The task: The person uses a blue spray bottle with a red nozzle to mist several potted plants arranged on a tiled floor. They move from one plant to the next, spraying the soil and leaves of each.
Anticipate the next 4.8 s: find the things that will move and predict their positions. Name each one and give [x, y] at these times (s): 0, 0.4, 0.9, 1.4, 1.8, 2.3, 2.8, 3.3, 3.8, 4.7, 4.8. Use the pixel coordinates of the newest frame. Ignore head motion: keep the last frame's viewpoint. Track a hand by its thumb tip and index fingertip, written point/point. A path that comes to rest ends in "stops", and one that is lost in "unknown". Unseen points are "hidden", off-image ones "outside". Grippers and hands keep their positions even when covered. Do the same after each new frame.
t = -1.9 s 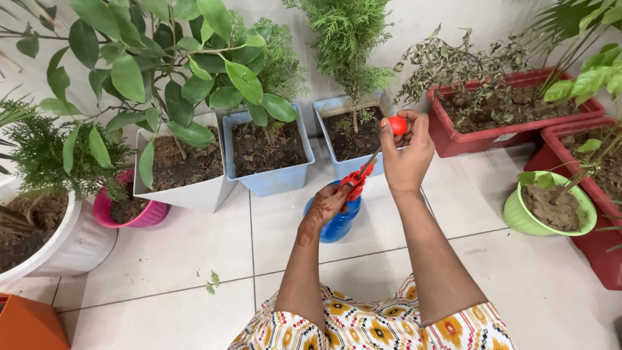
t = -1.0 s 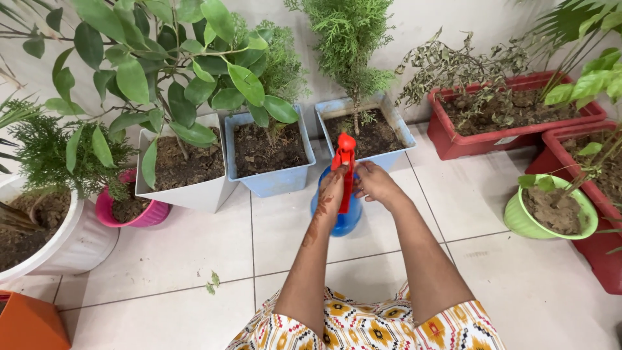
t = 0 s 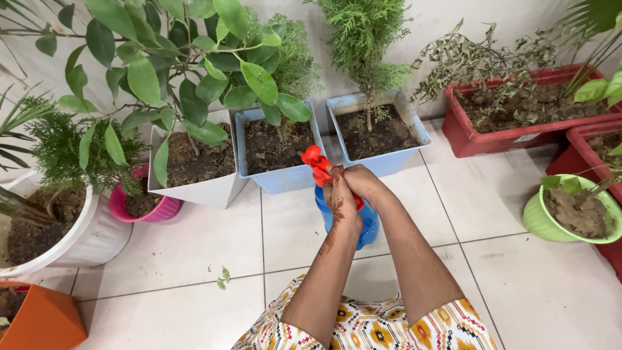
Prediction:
blue spray bottle with red nozzle: [340, 202] [336, 195] [345, 188] [369, 188] [371, 194] [372, 198] [384, 192] [386, 199] stops
left hand: [336, 168]/[339, 170] [334, 170]/[335, 167] [349, 165]/[349, 164] [381, 165]/[381, 167] [381, 159]/[386, 169] [378, 161]/[382, 179] [382, 172]/[378, 170] [400, 224]/[378, 180] [403, 237]/[386, 215] [405, 239]/[391, 219] [404, 238]/[390, 219]
right hand: [331, 169]/[332, 183] [331, 168]/[326, 176] [348, 169]/[342, 174] [379, 168]/[372, 171] [380, 154]/[373, 167] [378, 156]/[372, 170] [383, 155]/[377, 166] [385, 157]/[381, 175] [390, 163]/[383, 175] stops

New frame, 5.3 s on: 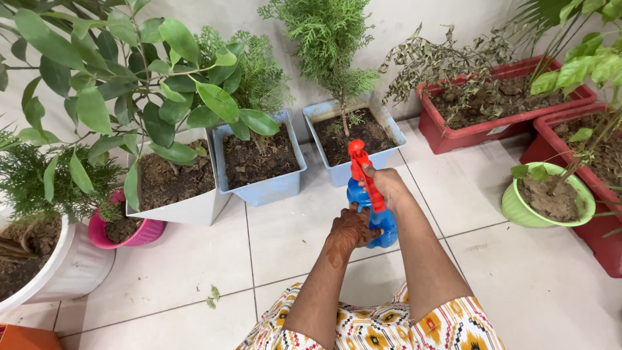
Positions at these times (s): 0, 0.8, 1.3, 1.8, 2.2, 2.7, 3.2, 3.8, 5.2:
blue spray bottle with red nozzle: [368, 198] [370, 199] [375, 195] [362, 207] [312, 216] [294, 198] [336, 196] [376, 186] [383, 188]
left hand: [381, 235]/[366, 213] [376, 227]/[360, 202] [379, 230]/[363, 202] [352, 176]/[351, 178] [311, 172]/[316, 180] [299, 174]/[300, 168] [358, 176]/[347, 170] [385, 168]/[391, 171] [394, 169]/[390, 168]
right hand: [365, 164]/[361, 178] [374, 161]/[368, 175] [379, 159]/[374, 175] [355, 172]/[361, 186] [306, 179]/[310, 189] [308, 173]/[311, 183] [347, 170]/[351, 187] [384, 170]/[393, 179] [387, 166]/[384, 175]

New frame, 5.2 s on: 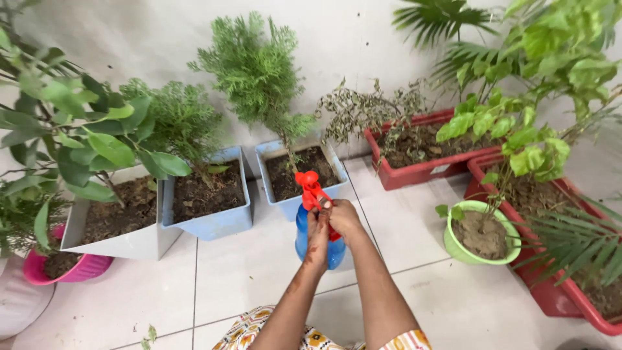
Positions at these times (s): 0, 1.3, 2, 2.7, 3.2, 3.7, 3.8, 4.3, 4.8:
blue spray bottle with red nozzle: [318, 226] [387, 207] [439, 206] [420, 206] [416, 210] [412, 207] [408, 208] [402, 208] [401, 210]
left hand: [324, 208]/[325, 206] [398, 250]/[387, 242] [431, 234]/[436, 234] [436, 231]/[429, 222] [437, 234]/[430, 224] [434, 233]/[426, 223] [434, 234]/[428, 222] [430, 231]/[425, 224] [429, 231]/[424, 222]
right hand: [320, 204]/[320, 212] [397, 187]/[391, 200] [438, 200]/[433, 201] [430, 192]/[421, 195] [430, 192]/[423, 193] [428, 189]/[420, 190] [424, 190]/[416, 195] [416, 191]/[408, 197] [412, 192]/[403, 198]

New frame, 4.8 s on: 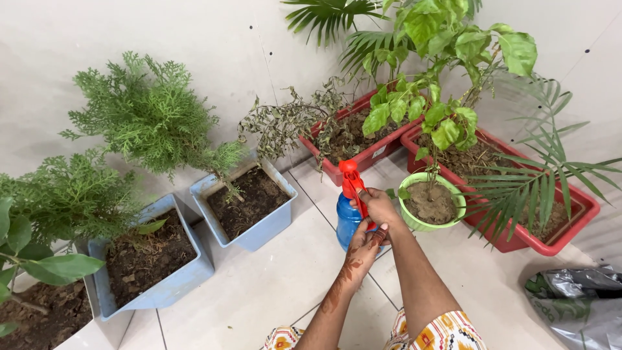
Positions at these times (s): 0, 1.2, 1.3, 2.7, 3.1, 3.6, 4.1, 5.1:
left hand: [385, 226]/[379, 216] [385, 225]/[383, 217] [386, 228]/[380, 219] [385, 228]/[371, 215] [386, 228]/[372, 216] [388, 229]/[374, 217] [387, 232]/[370, 219] [345, 205]/[350, 210]

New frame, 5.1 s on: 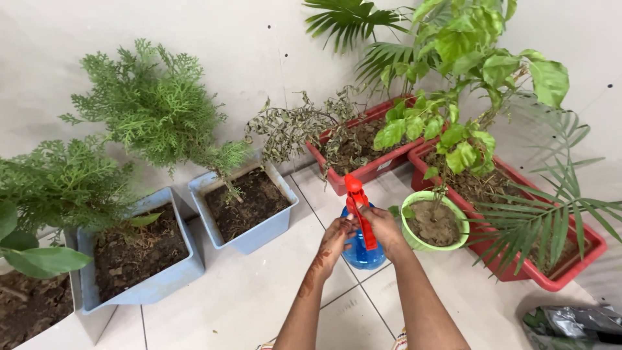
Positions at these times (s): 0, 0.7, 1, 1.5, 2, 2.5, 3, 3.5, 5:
blue spray bottle with red nozzle: [361, 227] [359, 227] [360, 228] [363, 226] [368, 218] [364, 238] [360, 240] [372, 268] [414, 263]
left hand: [349, 217]/[354, 222] [355, 218]/[356, 224] [354, 219]/[356, 225] [358, 218]/[358, 219] [395, 235]/[370, 214] [394, 244]/[376, 221] [385, 248]/[371, 224] [403, 270]/[386, 245] [434, 230]/[413, 227]
right hand: [362, 206]/[358, 212] [354, 216]/[352, 222] [353, 216]/[352, 222] [361, 212]/[357, 213] [376, 200]/[368, 203] [382, 202]/[373, 214] [377, 205]/[367, 218] [384, 224]/[377, 244] [414, 221]/[409, 230]

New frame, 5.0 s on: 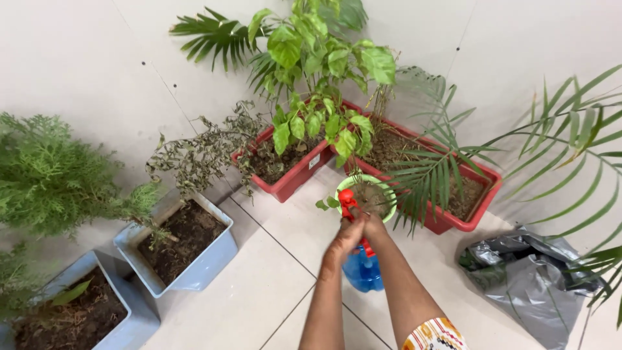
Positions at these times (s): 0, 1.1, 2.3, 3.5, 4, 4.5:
blue spray bottle with red nozzle: [361, 248] [399, 260] [399, 269] [391, 266] [385, 256] [388, 252]
left hand: [365, 213]/[352, 214] [356, 240]/[341, 236] [347, 235]/[332, 233] [341, 237]/[325, 236] [344, 234]/[330, 234] [351, 234]/[337, 232]
right hand: [352, 208]/[352, 217] [401, 211]/[395, 222] [387, 223]/[387, 240] [381, 222]/[383, 241] [384, 211]/[383, 227] [374, 219]/[378, 234]

